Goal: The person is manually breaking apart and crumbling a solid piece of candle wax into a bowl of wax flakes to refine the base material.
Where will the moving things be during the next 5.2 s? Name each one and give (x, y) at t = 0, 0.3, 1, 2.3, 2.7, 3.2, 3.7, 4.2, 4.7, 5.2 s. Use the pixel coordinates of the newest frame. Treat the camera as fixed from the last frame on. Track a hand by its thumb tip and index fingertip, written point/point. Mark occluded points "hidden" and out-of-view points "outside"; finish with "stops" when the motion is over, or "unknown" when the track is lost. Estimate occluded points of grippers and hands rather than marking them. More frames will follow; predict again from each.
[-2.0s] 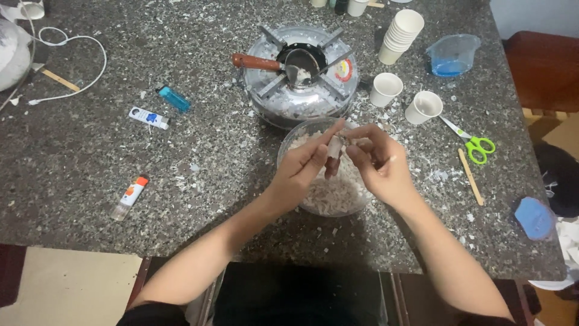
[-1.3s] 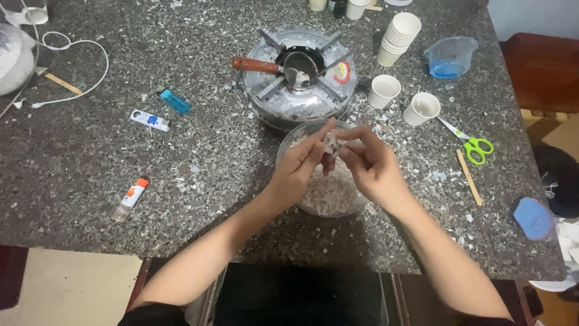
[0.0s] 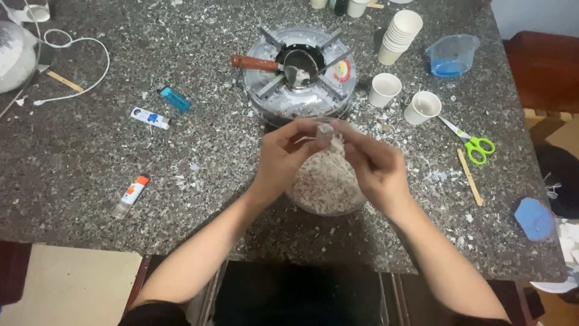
small whitish piece of candle wax: (327, 133) (331, 134) (332, 131) (339, 136) (336, 140) (330, 142) (331, 143) stops
left hand: (330, 143)/(329, 127) (330, 145)/(326, 123) (328, 139)/(328, 118) (335, 154)/(335, 115) (330, 159)/(330, 117) (314, 144)/(322, 112) (316, 143)/(325, 117) stops
right hand: (347, 147)/(331, 128) (340, 149)/(335, 119) (358, 137)/(339, 125) (343, 154)/(339, 116) (339, 156)/(338, 124) (334, 158)/(333, 131) (335, 159)/(331, 129) (331, 161)/(332, 136) (335, 159)/(336, 137) (332, 158)/(333, 141)

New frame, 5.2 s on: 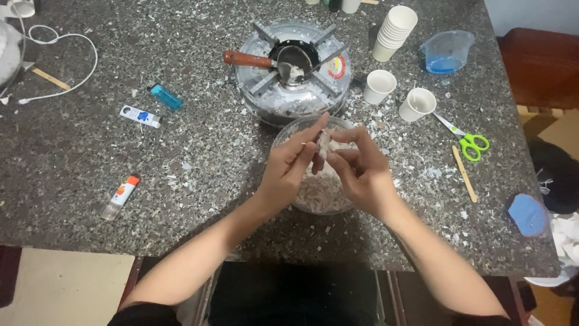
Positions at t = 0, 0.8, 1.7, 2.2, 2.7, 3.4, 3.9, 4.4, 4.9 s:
right hand: (327, 155)/(327, 138) (337, 147)/(333, 138) (332, 154)/(322, 127) (334, 149)/(325, 130) (339, 143)/(331, 127) (329, 153)/(326, 134) (338, 147)/(329, 126) (329, 160)/(325, 133) (335, 148)/(330, 137)

